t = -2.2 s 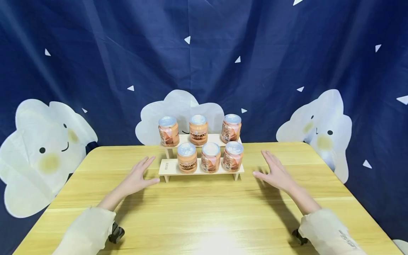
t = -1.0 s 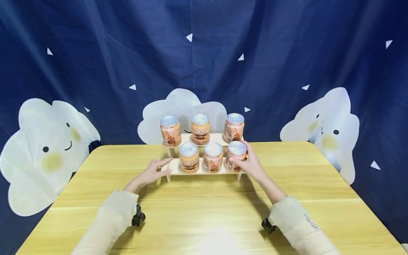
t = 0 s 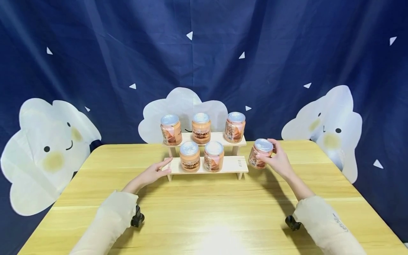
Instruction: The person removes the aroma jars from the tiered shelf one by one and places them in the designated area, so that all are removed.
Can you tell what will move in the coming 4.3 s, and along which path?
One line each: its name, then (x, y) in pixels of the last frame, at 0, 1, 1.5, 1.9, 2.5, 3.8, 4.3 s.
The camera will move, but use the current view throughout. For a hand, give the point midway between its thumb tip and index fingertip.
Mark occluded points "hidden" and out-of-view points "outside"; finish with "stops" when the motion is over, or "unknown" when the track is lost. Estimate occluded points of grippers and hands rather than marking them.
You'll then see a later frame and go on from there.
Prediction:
right hand: (262, 149) (261, 150) (260, 146) (260, 145) (267, 141) (215, 151) (215, 150)

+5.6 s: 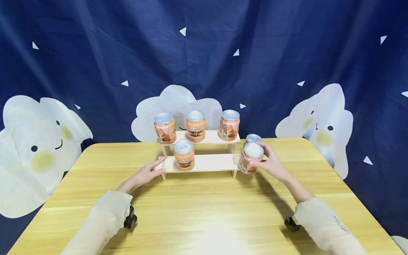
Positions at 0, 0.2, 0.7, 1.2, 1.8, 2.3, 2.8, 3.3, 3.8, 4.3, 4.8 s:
pink aroma jar with silver lid: (251, 159) (261, 160) (269, 157) (271, 153) (270, 149) stops
right hand: (252, 154) (262, 155) (273, 151) (275, 147) (276, 143) (279, 138) (269, 134) (235, 145) (209, 153) (191, 152) (183, 149)

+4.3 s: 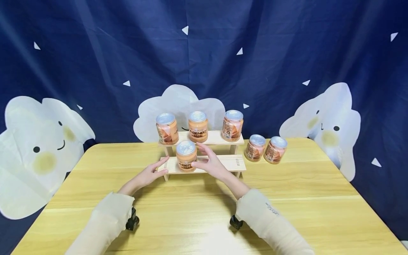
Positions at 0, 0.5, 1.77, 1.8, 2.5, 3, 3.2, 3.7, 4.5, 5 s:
orange aroma jar with silver lid: (187, 156) (187, 155) (228, 155) (229, 155) (260, 155) (284, 163) (291, 163) (296, 157) (295, 152) (296, 151)
right hand: (193, 153) (186, 150) (228, 150) (230, 150) (263, 150) (287, 158) (294, 157) (301, 151) (300, 146) (304, 143)

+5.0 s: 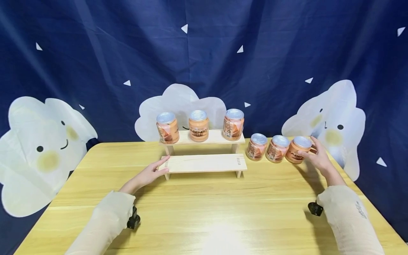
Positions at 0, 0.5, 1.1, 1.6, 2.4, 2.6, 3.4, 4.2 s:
pink aroma jar with silver lid: (233, 125) (233, 125) (233, 125) (233, 126) (259, 143) (265, 149) (261, 165) (260, 164)
right hand: (306, 143) (292, 125) (239, 121) (234, 120) (261, 134) (266, 144) (263, 160) (262, 158)

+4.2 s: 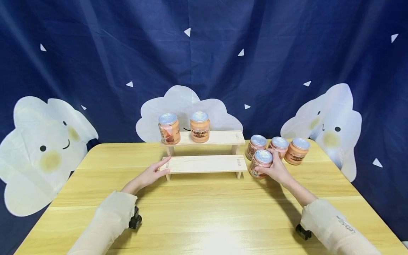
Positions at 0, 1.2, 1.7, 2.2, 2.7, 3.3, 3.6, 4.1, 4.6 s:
orange aroma jar with silver lid: (200, 127) (200, 127) (200, 127) (201, 127) (212, 129) (233, 129) (252, 127) (281, 138) (291, 151)
right hand: (262, 159) (224, 130) (205, 121) (200, 120) (210, 123) (234, 123) (254, 121) (285, 132) (295, 146)

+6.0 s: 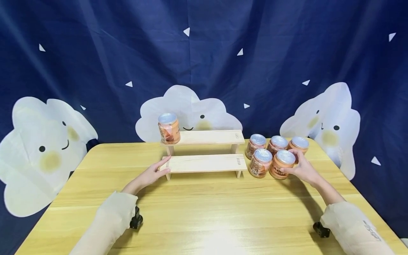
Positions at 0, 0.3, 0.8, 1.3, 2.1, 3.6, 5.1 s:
pink and orange aroma jar with silver lid: (169, 128) (169, 128) (169, 128) (169, 128) (169, 128) (173, 128) (251, 129)
right hand: (285, 161) (286, 161) (288, 151) (251, 125) (188, 125) (170, 121) (253, 121)

